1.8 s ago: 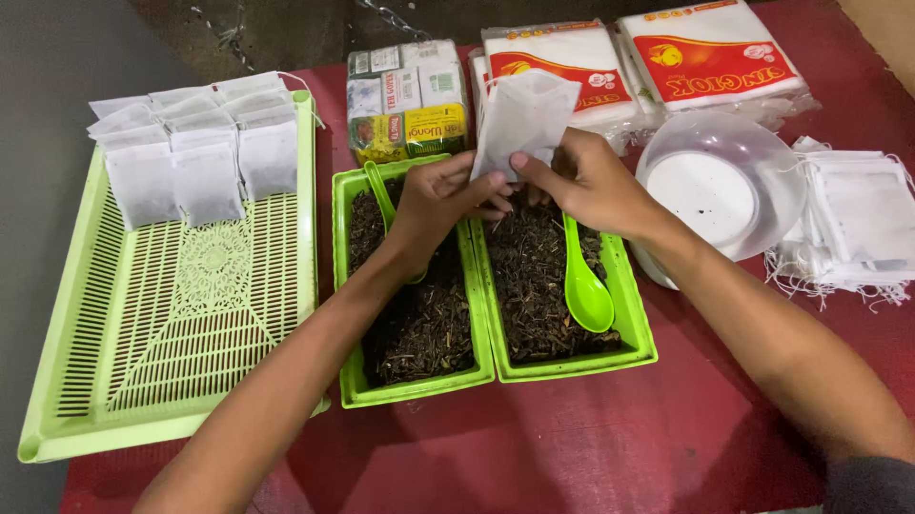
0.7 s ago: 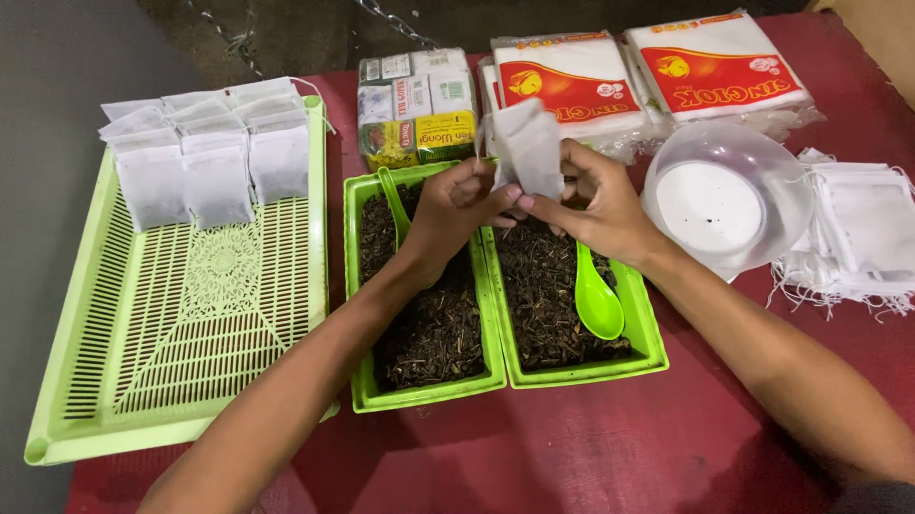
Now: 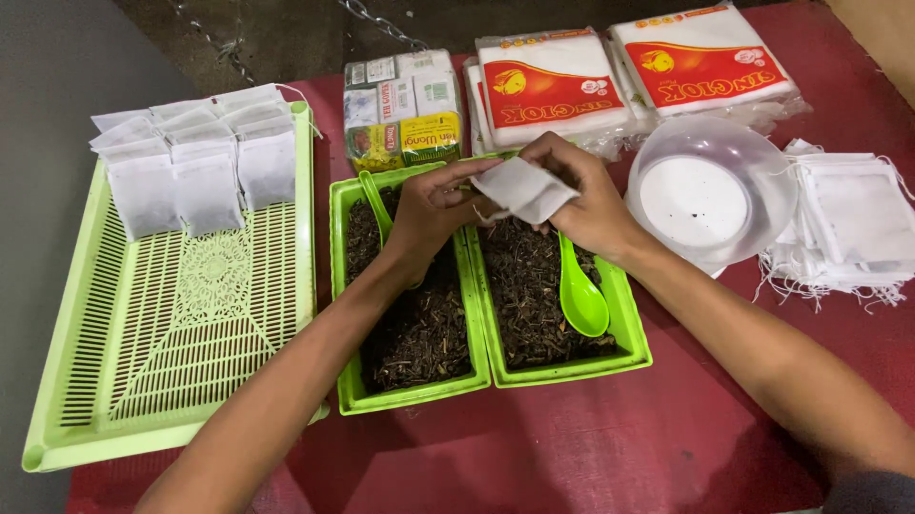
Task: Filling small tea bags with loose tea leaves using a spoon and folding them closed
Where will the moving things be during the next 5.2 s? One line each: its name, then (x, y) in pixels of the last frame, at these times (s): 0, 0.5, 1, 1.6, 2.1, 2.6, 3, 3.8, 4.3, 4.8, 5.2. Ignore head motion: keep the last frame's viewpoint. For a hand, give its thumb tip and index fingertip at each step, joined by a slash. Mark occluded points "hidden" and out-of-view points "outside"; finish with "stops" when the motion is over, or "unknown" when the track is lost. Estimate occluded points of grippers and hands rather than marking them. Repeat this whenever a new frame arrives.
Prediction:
white drawstring tea bag: (523, 190) (491, 166) (497, 149) (504, 177) (522, 181) (498, 188) (468, 172) (488, 151) (490, 153) (496, 171) (507, 171)
left hand: (499, 199)/(495, 161) (483, 178)/(472, 141) (489, 175)/(481, 156) (481, 174)/(480, 159) (494, 187)/(494, 176) (488, 183)/(486, 164) (448, 166)/(451, 143) (458, 150)/(453, 131) (502, 195)/(492, 170) (494, 180)/(492, 171) (500, 187)/(494, 169)
right hand: (520, 193)/(515, 167) (527, 180)/(516, 161) (511, 190)/(516, 140) (528, 177)/(524, 160) (525, 188)/(518, 171) (520, 190)/(512, 180) (518, 179)/(511, 157) (524, 167)/(518, 157) (512, 189)/(512, 168) (511, 179)/(520, 153) (511, 182)/(513, 164)

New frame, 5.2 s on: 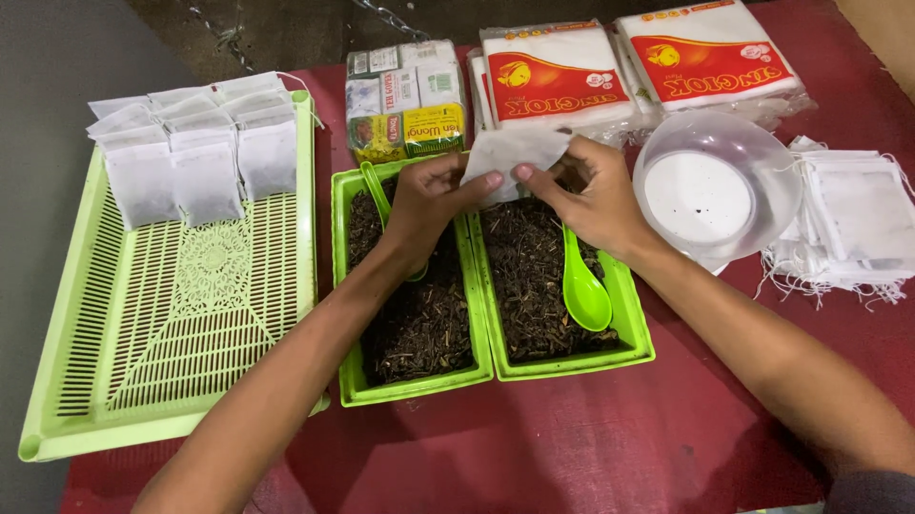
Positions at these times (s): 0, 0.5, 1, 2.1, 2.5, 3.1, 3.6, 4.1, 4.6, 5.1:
white drawstring tea bag: (512, 161) (510, 170) (500, 181) (511, 180) (507, 180) (497, 151) (501, 165) (513, 177) (503, 178) (498, 173)
left hand: (505, 178)/(499, 160) (506, 186)/(502, 170) (497, 168)/(492, 171) (502, 196)/(502, 180) (505, 193)/(505, 179) (510, 182)/(500, 171) (507, 185)/(504, 176) (512, 200)/(511, 197) (518, 183)/(512, 197) (529, 200)/(516, 197)
right hand: (516, 173)/(519, 155) (520, 176)/(522, 176) (504, 210)/(498, 202) (520, 184)/(523, 182) (517, 174)/(518, 167) (514, 178)/(517, 177) (508, 194)/(502, 167) (521, 187)/(516, 165) (544, 147)/(534, 154) (512, 189)/(501, 177)

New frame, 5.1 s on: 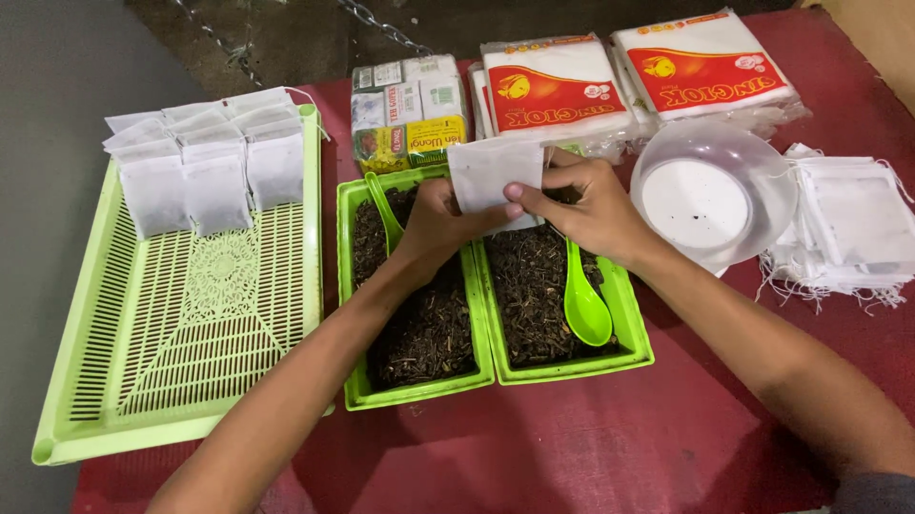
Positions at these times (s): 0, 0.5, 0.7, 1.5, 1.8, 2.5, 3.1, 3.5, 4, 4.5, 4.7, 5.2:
white drawstring tea bag: (497, 180) (496, 185) (499, 188) (487, 180) (485, 175) (515, 183) (524, 171) (512, 173) (513, 173) (508, 171) (509, 174) (521, 163)
left hand: (528, 206)/(515, 203) (513, 206)/(508, 202) (505, 209)/(503, 197) (524, 197)/(511, 192) (517, 193)/(506, 200) (509, 193)/(505, 184) (511, 198)/(503, 180) (509, 190)/(504, 174) (510, 191)/(502, 174) (507, 186)/(502, 182) (506, 185)/(503, 180) (491, 168)/(491, 164)
right hand: (511, 195)/(501, 184) (513, 215)/(493, 207) (519, 218)/(500, 211) (527, 190)/(516, 164) (519, 205)/(508, 193) (526, 193)/(518, 177) (527, 176)/(525, 170) (525, 191)/(517, 172) (518, 195)/(512, 180) (527, 186)/(518, 175) (520, 194)/(511, 178) (528, 179)/(521, 163)

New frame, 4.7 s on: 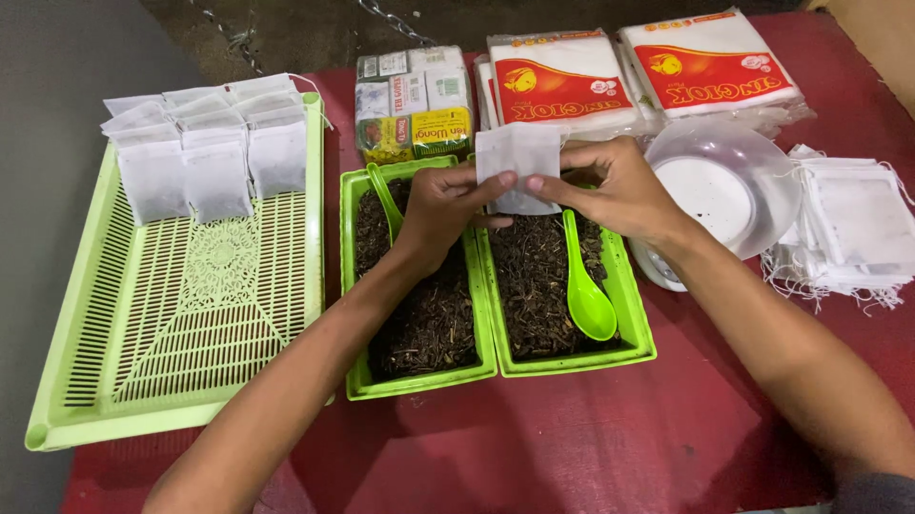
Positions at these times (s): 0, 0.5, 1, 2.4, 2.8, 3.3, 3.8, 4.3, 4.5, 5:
white drawstring tea bag: (518, 167) (530, 156) (535, 167) (541, 163) (534, 185) (530, 193) (519, 176) (527, 181) (515, 173) (496, 171)
left hand: (514, 178)/(511, 173) (499, 161)/(499, 157) (522, 193)/(522, 179) (523, 188)/(501, 159) (532, 206)/(509, 183) (525, 189)/(512, 171) (500, 159)/(498, 147) (504, 168)/(500, 159) (488, 155)/(488, 150) (471, 155)/(474, 149)
right hand: (528, 187)/(520, 171) (537, 172)/(531, 155) (529, 210)/(523, 174) (551, 158)/(557, 159) (534, 184)/(546, 177) (534, 186)/(530, 158) (537, 183)/(545, 126) (544, 170)/(546, 123) (556, 149)/(559, 112) (553, 235)/(568, 215)

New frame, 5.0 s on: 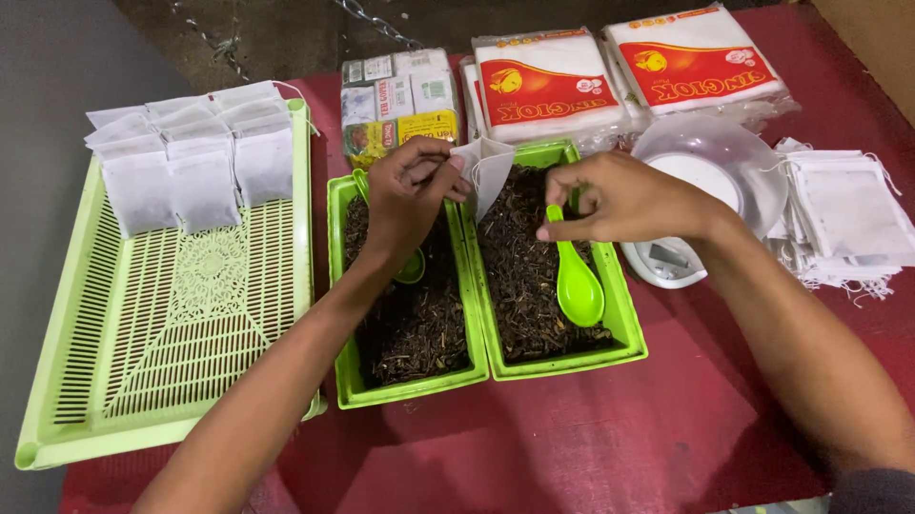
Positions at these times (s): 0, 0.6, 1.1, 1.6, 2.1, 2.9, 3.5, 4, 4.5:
green plastic spoon: (573, 276) (559, 177) (555, 159) (544, 173) (536, 170) (532, 160) (530, 171) stops
right hand: (541, 237)/(557, 216) (567, 171)/(571, 162) (561, 148)/(602, 154) (552, 160)/(565, 159) (555, 155)/(558, 148) (549, 150)/(547, 142) (543, 165)/(541, 155) (545, 161)/(541, 154) (552, 161)/(547, 153)

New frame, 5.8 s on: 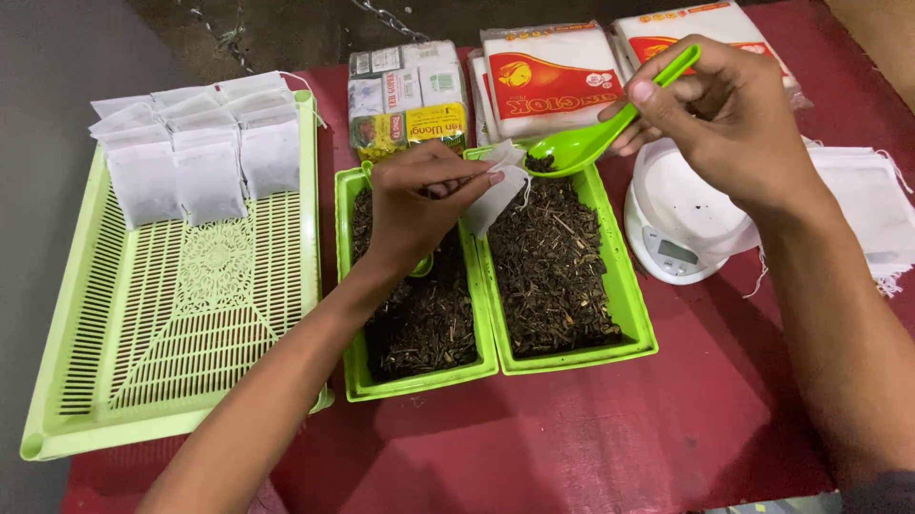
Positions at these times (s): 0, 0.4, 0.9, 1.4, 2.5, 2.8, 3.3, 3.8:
white drawstring tea bag: (495, 187) (498, 190) (500, 193) (502, 186) (493, 191) (497, 172) (507, 138) (507, 150)
green plastic spoon: (598, 133) (584, 139) (554, 155) (535, 145) (531, 245) stops
left hand: (498, 177)/(492, 163) (506, 185)/(502, 171) (507, 183)/(505, 168) (502, 173)/(488, 169) (483, 155)/(497, 142) (466, 147)/(478, 117) (507, 187)/(501, 158) (509, 180)/(504, 152)
right hand: (629, 90)/(632, 88) (608, 117)/(614, 105) (563, 169)/(574, 145) (563, 197)/(550, 175) (529, 210)/(508, 172) (530, 185)/(518, 179) (525, 178)/(522, 156) (528, 179)/(526, 173)

